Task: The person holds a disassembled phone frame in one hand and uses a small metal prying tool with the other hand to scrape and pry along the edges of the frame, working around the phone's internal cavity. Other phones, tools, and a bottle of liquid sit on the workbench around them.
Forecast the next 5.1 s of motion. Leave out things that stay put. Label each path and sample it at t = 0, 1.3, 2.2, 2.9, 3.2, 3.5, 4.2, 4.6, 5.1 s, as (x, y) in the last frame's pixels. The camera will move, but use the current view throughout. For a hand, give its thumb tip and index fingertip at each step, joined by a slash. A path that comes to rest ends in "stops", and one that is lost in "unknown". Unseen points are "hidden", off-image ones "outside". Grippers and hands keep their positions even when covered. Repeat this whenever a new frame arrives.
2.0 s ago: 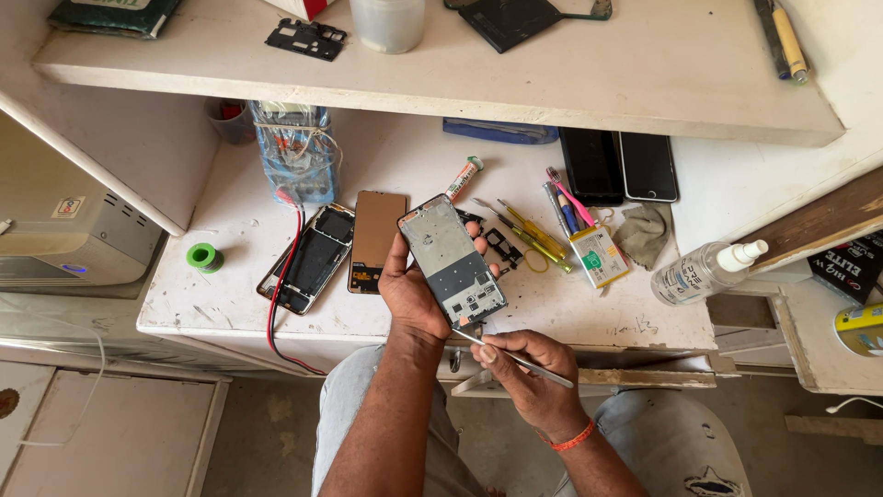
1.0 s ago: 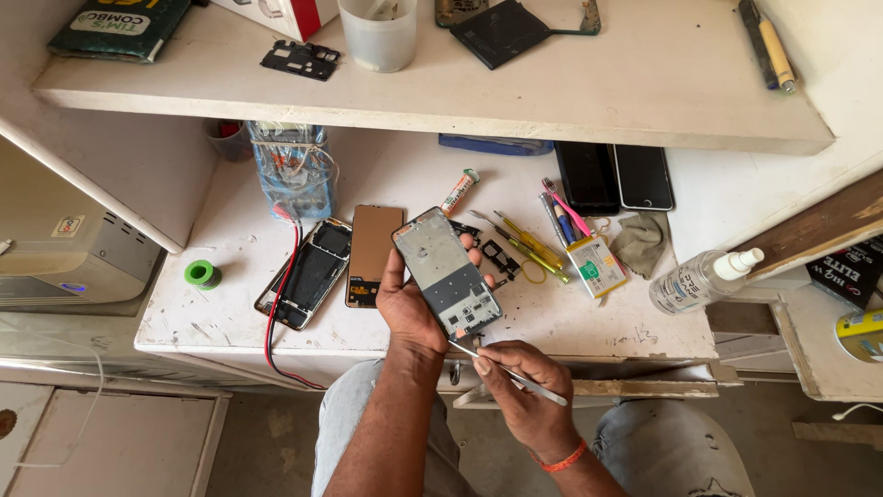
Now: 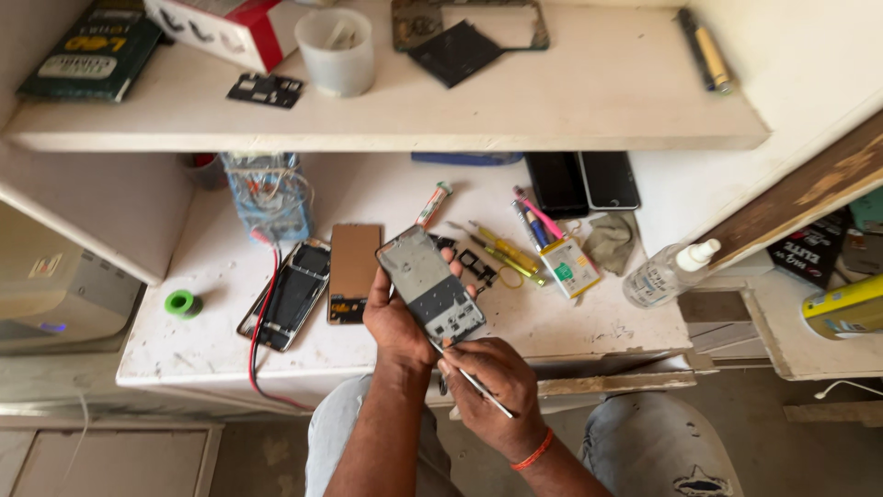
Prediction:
disassembled phone frame: (430, 286) (424, 303) (456, 320) (445, 318) (441, 315) (440, 313) (437, 295) (441, 293) (437, 284)
metal tweezers (prying tool): (473, 381) (476, 399) (504, 396) (500, 398) (490, 394) (480, 392) (471, 363) (458, 331) (445, 309)
left hand: (382, 266)/(426, 239) (378, 270)/(432, 244) (385, 271)/(473, 249) (368, 271)/(461, 256) (375, 274)/(442, 248) (380, 276)/(449, 251) (391, 276)/(446, 256) (400, 276)/(440, 252) (398, 274)/(440, 255)
right hand: (444, 365)/(450, 352) (440, 374)/(448, 370) (471, 381)/(479, 374) (468, 385)/(474, 380) (459, 380)/(462, 375) (454, 377)/(457, 374) (439, 350)/(445, 345) (430, 320)/(435, 312) (419, 301)/(425, 290)

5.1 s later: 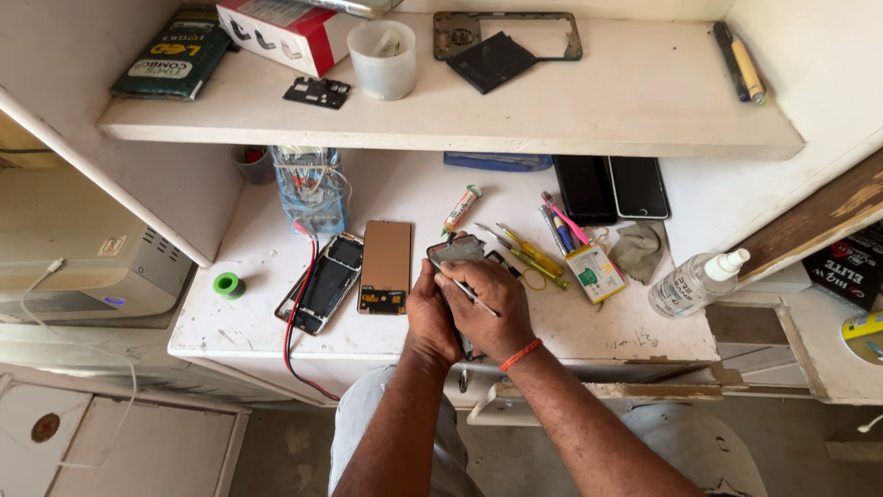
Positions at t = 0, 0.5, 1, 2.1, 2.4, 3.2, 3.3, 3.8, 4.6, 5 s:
metal tweezers (prying tool): (466, 290) (466, 286) (472, 285) (481, 283) (478, 283) (474, 285) (473, 287) (475, 287) (471, 292) (451, 301)
right hand: (441, 281)/(448, 270) (439, 273)/(446, 262) (447, 272)/(452, 261) (457, 267)/(462, 260) (453, 268)/(458, 262) (451, 266)/(458, 261) (451, 268)/(456, 263) (453, 268)/(458, 263) (451, 270)/(456, 265) (440, 277)/(446, 270)

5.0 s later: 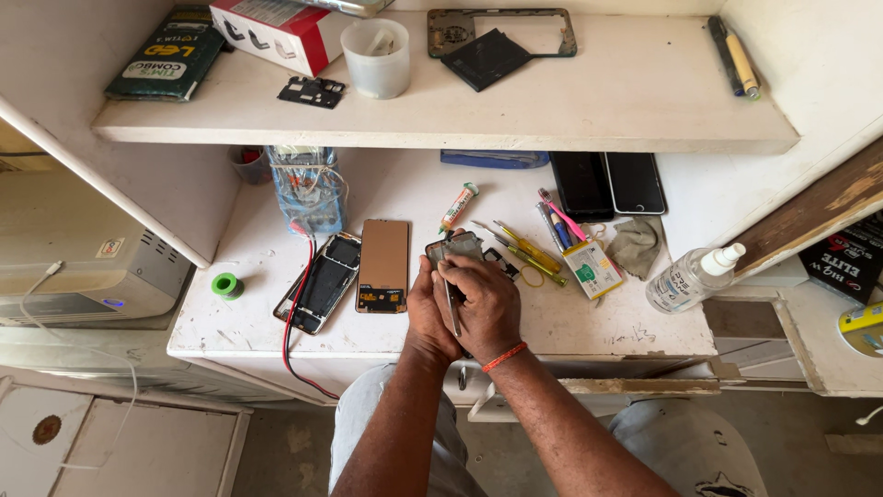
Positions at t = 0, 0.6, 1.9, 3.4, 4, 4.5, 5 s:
disassembled phone frame: (455, 268) (456, 269) (456, 271) (456, 287) stops
metal tweezers (prying tool): (448, 298) (459, 297) (471, 287) (493, 271) (491, 271) (496, 271) (500, 277)
right hand: (437, 274)/(443, 268) (440, 274)/(445, 266) (448, 267)/(455, 259) (471, 252)/(476, 245) (468, 251)/(473, 243) (474, 250)/(478, 245) (480, 254)/(484, 248)

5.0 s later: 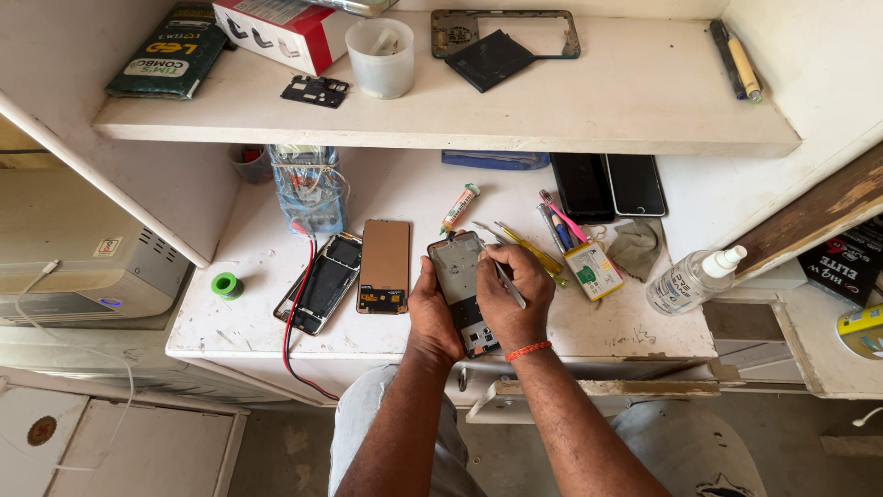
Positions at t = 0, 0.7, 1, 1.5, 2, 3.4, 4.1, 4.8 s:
metal tweezers (prying tool): (505, 280) (526, 322) (549, 376) (569, 390) (593, 364) (543, 329) (507, 249) (517, 255)
left hand: (422, 260)/(469, 252) (419, 260)/(480, 246) (414, 262)/(475, 247) (415, 264)/(475, 249) (412, 261)/(474, 246) (410, 260)/(475, 246) (423, 252)/(470, 255) (422, 252)/(490, 256)
right hand: (485, 257)/(489, 251) (507, 301)/(511, 297) (528, 351)/(537, 347) (539, 365)/(545, 359) (600, 336)/(563, 323) (507, 294)/(530, 295) (485, 242)/(485, 246) (488, 253)/(496, 245)

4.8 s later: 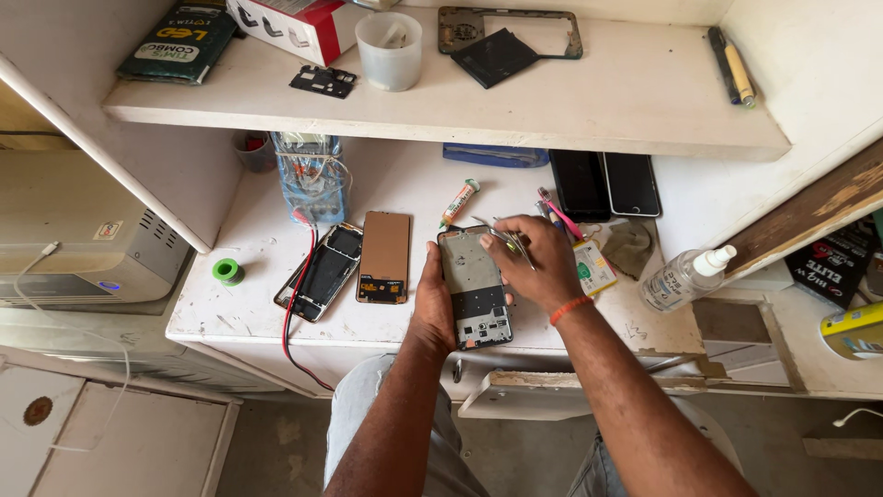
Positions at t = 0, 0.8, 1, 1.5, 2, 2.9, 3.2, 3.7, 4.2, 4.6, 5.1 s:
metal tweezers (prying tool): (516, 246) (537, 245) (519, 235) (525, 229) (492, 256) (498, 217) (506, 217) (510, 221) (493, 231) (501, 240) (529, 219)
left hand: (425, 241)/(490, 247) (428, 234)/(488, 239) (431, 237)/(485, 242) (440, 233)/(493, 241) (445, 235)/(493, 248) (454, 235)/(499, 251) (446, 235)/(502, 252) (454, 228)/(507, 250) (453, 236)/(504, 254) stops
right hand: (488, 243)/(496, 236) (512, 209)/(510, 217) (492, 215)/(496, 215) (486, 207)/(489, 213) (465, 223)/(467, 219) (476, 205)/(478, 203) (477, 199)/(480, 206) (477, 206)/(484, 206) (470, 215)/(473, 214) (475, 236)/(475, 224) (495, 203)/(497, 208)

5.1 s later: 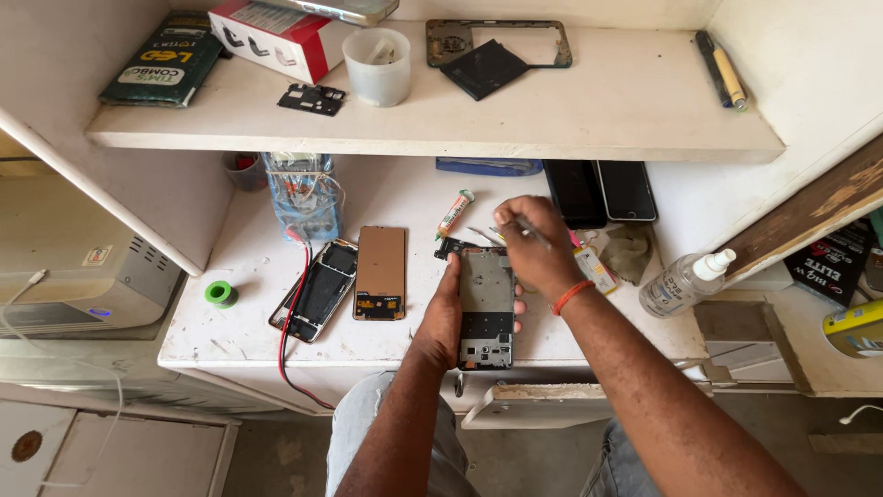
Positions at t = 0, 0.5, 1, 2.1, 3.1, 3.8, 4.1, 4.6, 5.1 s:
metal tweezers (prying tool): (531, 232) (548, 281) (568, 280) (576, 319) (555, 336) (554, 340) (570, 331) (561, 331) (558, 329)
left hand: (449, 251)/(507, 266) (438, 254)/(488, 257) (431, 255)/(494, 259) stops
right hand: (496, 217)/(498, 221) (504, 242)/(507, 228) (567, 276)/(537, 250) (548, 293)/(546, 271) (536, 313)/(536, 299) (541, 324)/(540, 303) (547, 316)/(550, 301) (540, 312)/(545, 297) (536, 309)/(540, 296)

